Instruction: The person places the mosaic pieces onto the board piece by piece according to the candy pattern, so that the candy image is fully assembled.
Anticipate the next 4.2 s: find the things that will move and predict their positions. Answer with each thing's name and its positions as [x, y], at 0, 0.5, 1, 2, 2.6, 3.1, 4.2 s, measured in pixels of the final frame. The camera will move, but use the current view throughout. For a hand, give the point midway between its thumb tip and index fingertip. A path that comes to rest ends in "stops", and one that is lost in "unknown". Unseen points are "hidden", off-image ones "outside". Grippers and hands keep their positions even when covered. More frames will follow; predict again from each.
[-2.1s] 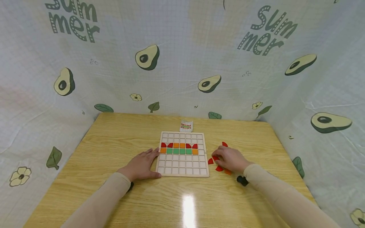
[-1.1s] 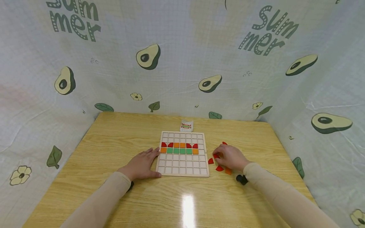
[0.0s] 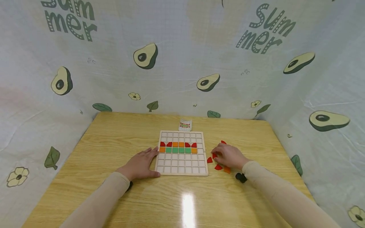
red quarter-circle mosaic piece: [214, 155] [215, 156] [214, 156] [213, 157] [212, 156] [208, 153] [173, 150]
right hand: [215, 159] [216, 159] [215, 160] [213, 160] [213, 159] [209, 157] [173, 153]

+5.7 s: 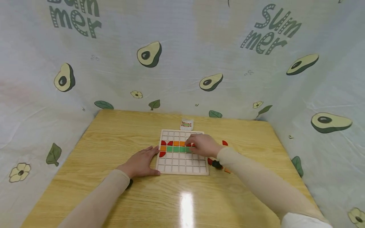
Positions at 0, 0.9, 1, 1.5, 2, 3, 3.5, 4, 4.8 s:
red quarter-circle mosaic piece: [210, 161] [210, 160] [210, 159] [212, 158] [214, 157] [170, 153] stops
right hand: [188, 149] [212, 163] [212, 162] [214, 161] [215, 161] [170, 156] [170, 156] [202, 159] [224, 168]

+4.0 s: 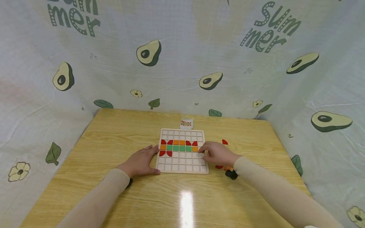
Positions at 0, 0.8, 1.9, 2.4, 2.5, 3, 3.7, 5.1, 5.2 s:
orange square mosaic piece: [221, 150] [221, 150] [221, 150] [207, 146] [202, 146] [176, 152] stops
right hand: [202, 158] [224, 167] [223, 153] [208, 149] [203, 148] [177, 155] [176, 156] [228, 170] [229, 170]

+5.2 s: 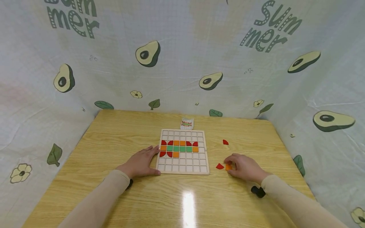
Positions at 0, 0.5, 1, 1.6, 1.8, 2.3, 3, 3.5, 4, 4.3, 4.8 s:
orange square mosaic piece: [229, 167] [228, 167] [227, 164] [190, 150] [182, 153] stops
right hand: [229, 170] [231, 171] [229, 167] [190, 153] [182, 155] [181, 156] [189, 157] [219, 162] [222, 167] stops

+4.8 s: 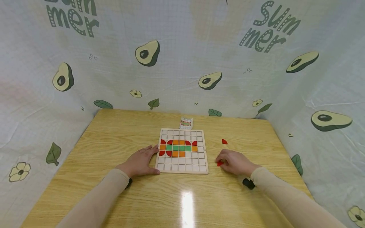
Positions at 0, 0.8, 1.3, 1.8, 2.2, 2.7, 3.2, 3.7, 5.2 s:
red quarter-circle mosaic piece: [220, 163] [220, 163] [219, 163] [218, 164] [218, 163] [210, 154] [190, 154] stops
right hand: [221, 167] [222, 167] [220, 166] [219, 167] [219, 167] [210, 157] [190, 157] [188, 156] [226, 144]

